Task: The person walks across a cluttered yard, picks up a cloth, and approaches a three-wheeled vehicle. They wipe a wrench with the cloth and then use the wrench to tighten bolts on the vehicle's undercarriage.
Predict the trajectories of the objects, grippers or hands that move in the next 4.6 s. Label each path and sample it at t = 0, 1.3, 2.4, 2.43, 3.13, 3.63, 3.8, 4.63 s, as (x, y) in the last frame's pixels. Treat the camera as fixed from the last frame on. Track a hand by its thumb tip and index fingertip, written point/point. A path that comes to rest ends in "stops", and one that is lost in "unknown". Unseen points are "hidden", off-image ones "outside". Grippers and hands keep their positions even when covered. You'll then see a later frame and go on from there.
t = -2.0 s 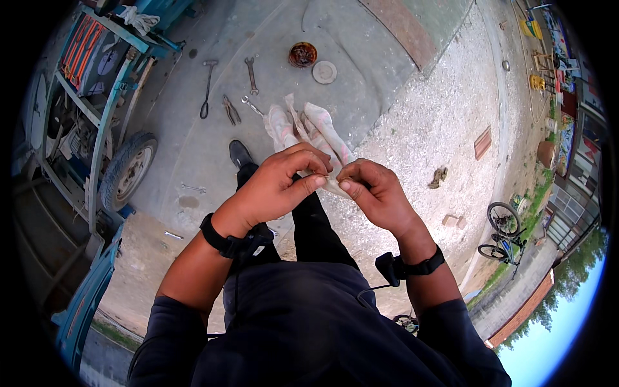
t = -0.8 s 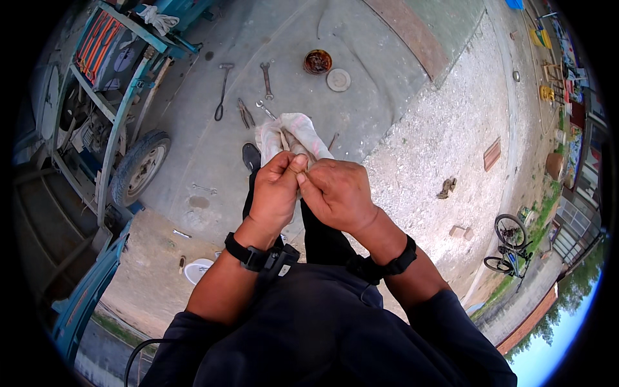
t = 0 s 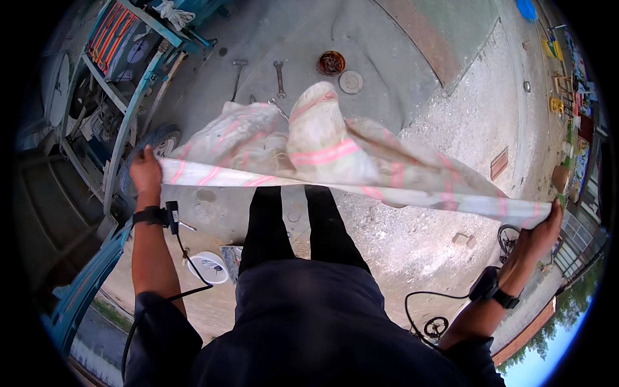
white cloth with pink stripes: (314, 155) (249, 124) (196, 195) (203, 194) (297, 132) (321, 136) (329, 150) (277, 201)
torn white cloth piece with pink stripes: hidden (455, 177) (461, 187) (452, 183) (415, 157) stops
left hand: (147, 147)/(148, 152) (144, 133)/(166, 119) (185, 186)/(188, 185) (197, 181)/(202, 181) (322, 156)/(325, 126) (337, 147)/(324, 111) (339, 172)/(336, 141) (291, 156)/(286, 148)
right hand: (556, 210)/(554, 200) (516, 200)/(513, 188) (499, 190)/(504, 192) (490, 186)/(495, 186) (343, 130)/(313, 133) (337, 129)/(317, 117) (347, 124)/(328, 113) (296, 139)/(282, 147)

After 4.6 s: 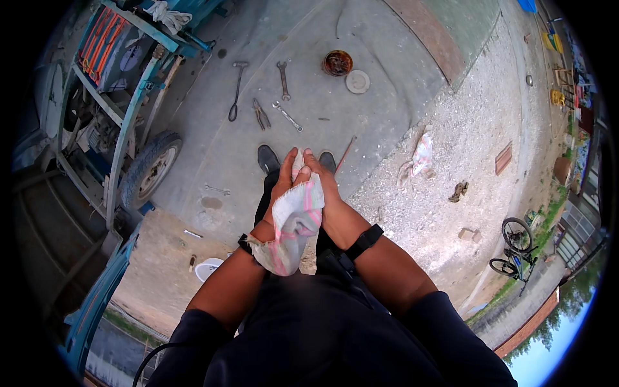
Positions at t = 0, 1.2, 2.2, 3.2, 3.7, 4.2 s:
white cloth with pink stripes: (293, 218) (228, 159) (227, 137) (246, 142) (260, 169) (235, 194)
silver combination wrench: (286, 116) (286, 116) (282, 83) (273, 115) (371, 128) (449, 206)
dark open-end wrench: (283, 80) (283, 80) (283, 80) (279, 103) (379, 116) (452, 202)
left hand: (306, 170)/(298, 159) (234, 151)/(235, 157) (234, 136)/(233, 125) (256, 142)/(255, 134) (264, 143)/(263, 143) (250, 159)/(242, 153)
right hand: (310, 151)/(295, 160) (298, 131)/(304, 128) (286, 95)/(290, 90) (272, 123)/(275, 126) (362, 131)/(361, 135) (437, 206)/(435, 210)

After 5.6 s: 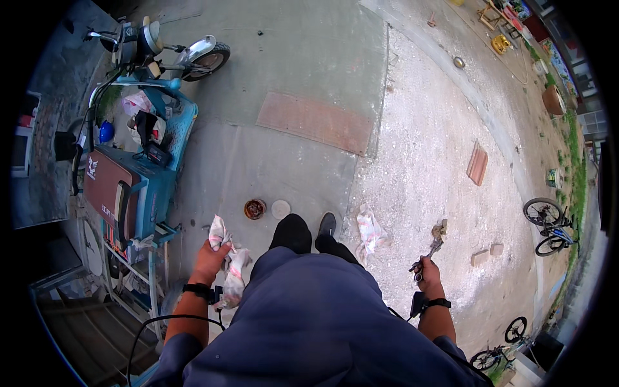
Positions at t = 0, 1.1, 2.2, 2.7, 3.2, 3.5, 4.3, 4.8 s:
white cloth with pink stripes: (230, 263) (246, 61) (205, 6) (193, 10) (144, 24) (133, 36) (96, 83) (80, 111)
silver combination wrench: (427, 259) (401, 35) outside outside outside (136, 4) (85, 71) (65, 125)
dark open-end wrench: (426, 257) (397, 31) outside outside outside (138, 5) (87, 72) (66, 127)
left hand: (228, 244)/(221, 241) (233, 56)/(229, 61) (194, 7)/(191, 15) (185, 12)/(186, 19) (137, 29)/(138, 35) (128, 40)/(130, 45) (93, 84)/(96, 87) (77, 111)/(80, 113)
right hand: (421, 258)/(419, 263) (397, 37)/(399, 40) outside outside outside (136, 6)/(137, 4) (86, 72)/(87, 71) (66, 126)/(66, 125)

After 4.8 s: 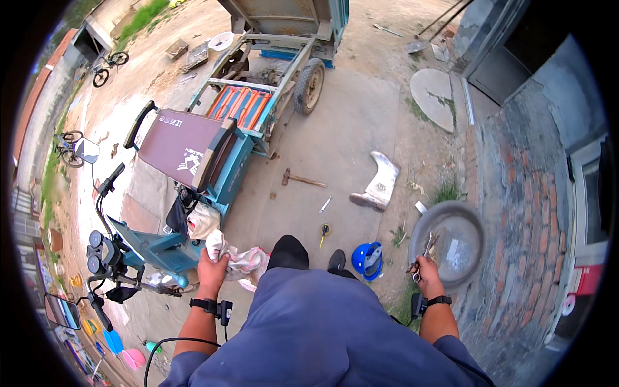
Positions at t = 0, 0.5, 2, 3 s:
white cloth with pink stripes: (238, 259) (219, 142) (218, 148) (221, 156)
silver combination wrench: (424, 258) (407, 196) (328, 80) (324, 93)
dark open-end wrench: (422, 255) (405, 194) (329, 81) (322, 93)
left hand: (227, 257)/(213, 248) (212, 148)/(206, 134) (210, 147)/(204, 149) (206, 151)/(198, 159)
right hand: (418, 257)/(417, 260) (402, 194)/(402, 197) (329, 84)/(334, 84) (327, 95)/(330, 95)

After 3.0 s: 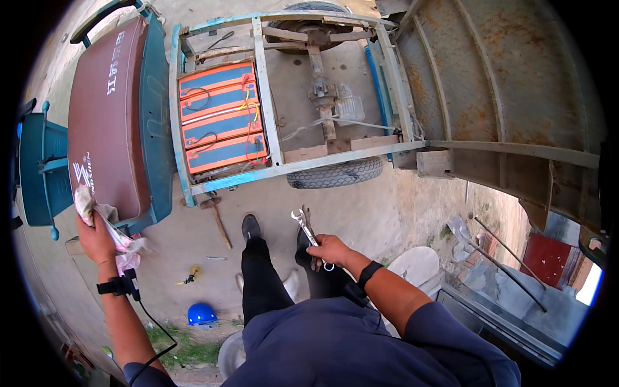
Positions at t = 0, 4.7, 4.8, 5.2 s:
silver combination wrench: (312, 239) (300, 170) (301, 169) (282, 191)
dark open-end wrench: (311, 235) (262, 210) stops
right hand: (309, 250)/(312, 250) (299, 177)/(292, 179) (301, 176)/(293, 177) (273, 197)/(278, 197)

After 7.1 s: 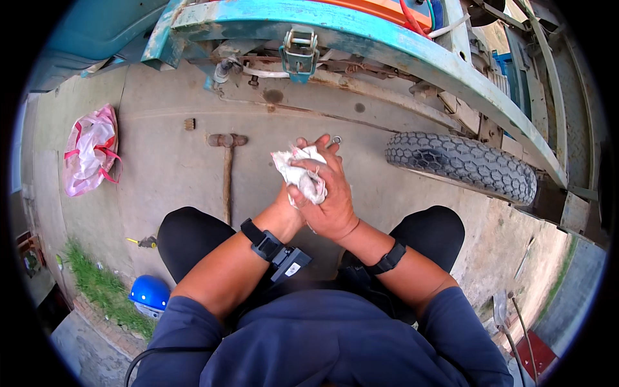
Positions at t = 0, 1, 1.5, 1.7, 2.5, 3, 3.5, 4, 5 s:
white cloth with pink stripes: (303, 172) (325, 208) (310, 155) (333, 162) (302, 186) (309, 196) (322, 171) (313, 194) (314, 187)
left hand: (300, 147)/(321, 138) (335, 172)/(344, 170) (312, 144)/(302, 143) (331, 183)/(328, 153) (306, 157)/(311, 152) (312, 160)/(312, 145) (337, 176)/(330, 150) (315, 158)/(319, 158) (326, 168)/(329, 153)
right hand: (294, 185)/(305, 155) (335, 140)/(324, 157) (307, 163)/(316, 139) (333, 141)/(325, 144) (307, 171)/(310, 145) (310, 157)/(302, 158) (325, 152)/(313, 154) (325, 161)/(310, 162) (321, 154)/(299, 161)

